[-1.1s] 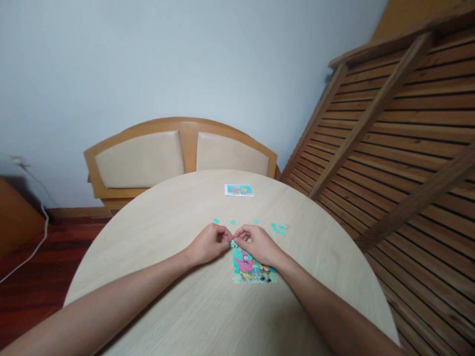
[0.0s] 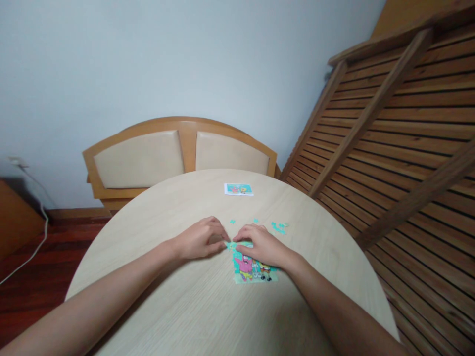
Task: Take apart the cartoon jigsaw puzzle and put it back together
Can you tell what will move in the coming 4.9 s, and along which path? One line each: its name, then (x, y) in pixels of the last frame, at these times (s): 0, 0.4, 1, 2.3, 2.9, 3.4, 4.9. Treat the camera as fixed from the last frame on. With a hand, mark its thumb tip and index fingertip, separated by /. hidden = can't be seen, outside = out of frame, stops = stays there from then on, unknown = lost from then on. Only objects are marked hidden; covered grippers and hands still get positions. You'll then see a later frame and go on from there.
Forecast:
partly assembled cartoon jigsaw puzzle: (253, 265) (253, 265) (252, 258) (248, 250) stops
turquoise puzzle piece: hidden hidden (217, 231) (223, 239) (231, 244) (230, 253) (231, 256)
left hand: (225, 246)/(231, 245) (224, 255)/(230, 257) (213, 232)/(218, 228) (223, 237)/(225, 238) (234, 239)/(232, 241) (232, 249)/(230, 254) (229, 248)/(230, 255)
right hand: (237, 248)/(233, 244) (241, 262)/(231, 253) (238, 261)/(230, 248) (235, 255)/(230, 239) (234, 245)/(230, 234) (236, 253)/(234, 249) (238, 264)/(233, 258)

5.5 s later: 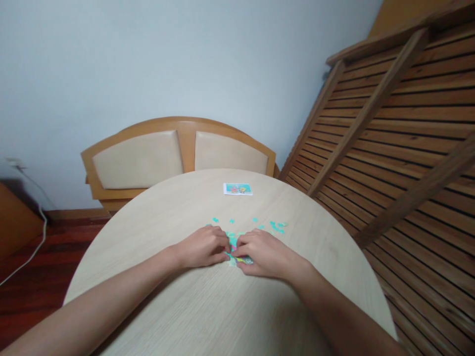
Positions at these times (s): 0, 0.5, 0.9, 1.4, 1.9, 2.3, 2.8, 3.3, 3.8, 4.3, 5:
pale green puzzle piece: hidden hidden hidden hidden hidden hidden (271, 232) (271, 232) (270, 233) (271, 234) (242, 243)
left hand: (229, 259)/(228, 256) (226, 265)/(228, 258) (226, 258)/(225, 253) (231, 259)/(228, 254) (208, 223)/(211, 220) (210, 223)/(216, 220) (207, 227)/(208, 227) (209, 230)/(213, 232) (214, 233)/(216, 232) (226, 256)/(240, 253) (234, 239)/(236, 241)
right hand: (240, 263)/(236, 262) (240, 265)/(234, 262) (241, 265)/(235, 263) (241, 265)/(234, 260) (239, 265)/(234, 262) (252, 240)/(246, 237) (283, 227)/(278, 224) (283, 226)/(278, 225) (271, 234)/(267, 233) (275, 238)/(272, 236) (242, 244)/(243, 243)

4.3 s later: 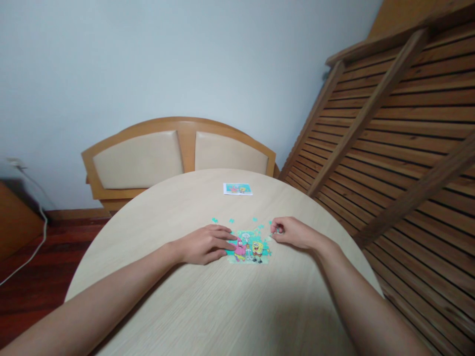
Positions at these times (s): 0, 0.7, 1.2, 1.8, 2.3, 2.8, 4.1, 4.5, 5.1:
partly assembled cartoon jigsaw puzzle: (247, 247) (247, 245) (247, 244) (246, 243) (246, 243) (246, 243) (245, 243) (243, 241) (240, 240)
turquoise puzzle piece: hidden hidden hidden hidden hidden hidden (215, 231) (215, 233) (228, 235)
pale green puzzle piece: (272, 233) (242, 242) (270, 229) (270, 237) (234, 243) (230, 255) (228, 256) (225, 252) (223, 250)
left hand: (227, 255)/(241, 252) (235, 238)/(237, 240) (234, 263)/(247, 254) (228, 249)/(239, 244) (233, 238)/(233, 239) (224, 253)/(228, 256) (212, 229)/(216, 226) (214, 233)/(214, 232) (232, 235)/(226, 235)
right hand: (275, 237)/(272, 235) (242, 243)/(243, 242) (271, 227)/(270, 229) (274, 241)/(270, 240) (229, 240)/(234, 240) (237, 259)/(232, 253) (236, 265)/(228, 258) (234, 255)/(225, 254) (231, 240)/(225, 229)

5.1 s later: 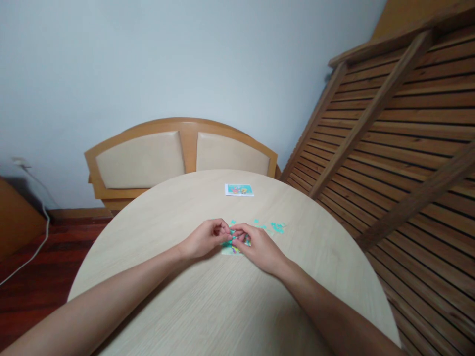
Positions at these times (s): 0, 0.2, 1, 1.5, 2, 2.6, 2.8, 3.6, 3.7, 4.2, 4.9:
turquoise puzzle piece: (230, 236) (236, 236) (263, 233) (267, 246) stops
pale green puzzle piece: hidden hidden hidden hidden hidden (271, 231) (271, 234) (270, 241) (270, 245) (265, 252) (265, 252)
left hand: (234, 237)/(228, 237) (235, 236)/(232, 238) (233, 255)/(242, 255) stops
right hand: (233, 242)/(227, 231) (238, 235)/(232, 235) (263, 234)/(263, 236) (268, 244)/(269, 248) (269, 246)/(270, 248) (272, 231)/(270, 230) (272, 234)/(271, 233) (270, 239)/(269, 238) (269, 243)/(269, 243) (269, 251)/(268, 252) (267, 251)/(267, 251)

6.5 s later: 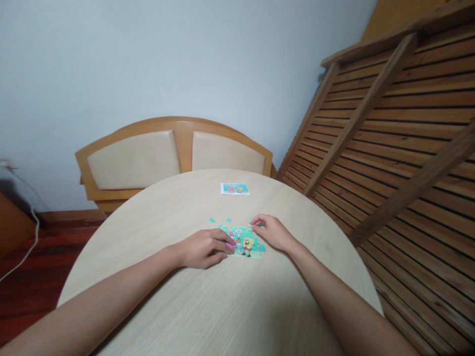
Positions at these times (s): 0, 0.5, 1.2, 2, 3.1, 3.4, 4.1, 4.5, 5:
partly assembled cartoon jigsaw puzzle: (241, 241) (241, 242) (241, 242) (250, 254) (250, 254) (250, 254) (238, 243) stops
light turquoise puzzle piece: (252, 225) (251, 225) (252, 226) (240, 231) (239, 236) (238, 236) hidden hidden hidden
left hand: (224, 256)/(236, 256) (224, 257)/(236, 256) (223, 257)/(235, 256) (230, 273)/(243, 270) (231, 274)/(244, 271) (231, 275)/(244, 271) (224, 258)/(232, 257) (224, 258)/(232, 256) (225, 263)/(235, 259)
right hand: (252, 226)/(250, 226) (253, 225)/(248, 223) (254, 225)/(251, 225) (242, 232)/(238, 231) (240, 236)/(239, 237) (239, 236)/(238, 238) (267, 222)/(265, 222) (259, 229)/(260, 230) (257, 231)/(258, 231)

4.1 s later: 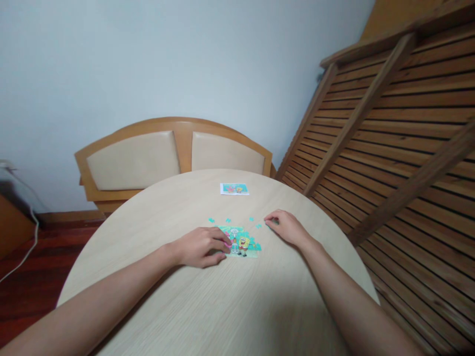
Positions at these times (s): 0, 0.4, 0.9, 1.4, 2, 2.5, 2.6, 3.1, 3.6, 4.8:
turquoise puzzle piece: hidden hidden hidden hidden (272, 226) (270, 229) (269, 229) (271, 231) (271, 235) (254, 225)
left hand: (224, 257)/(232, 257) (224, 258)/(231, 256) (224, 262)/(234, 259) (225, 265)/(236, 261) stops
right hand: (267, 221)/(264, 221) (258, 229)/(260, 229) (256, 230)/(257, 230) (260, 222)/(257, 221) (276, 218)/(272, 218) (273, 227)/(270, 226) (274, 229)/(269, 228) (276, 235)/(270, 231) (274, 238)/(270, 233) (253, 229)/(251, 226)

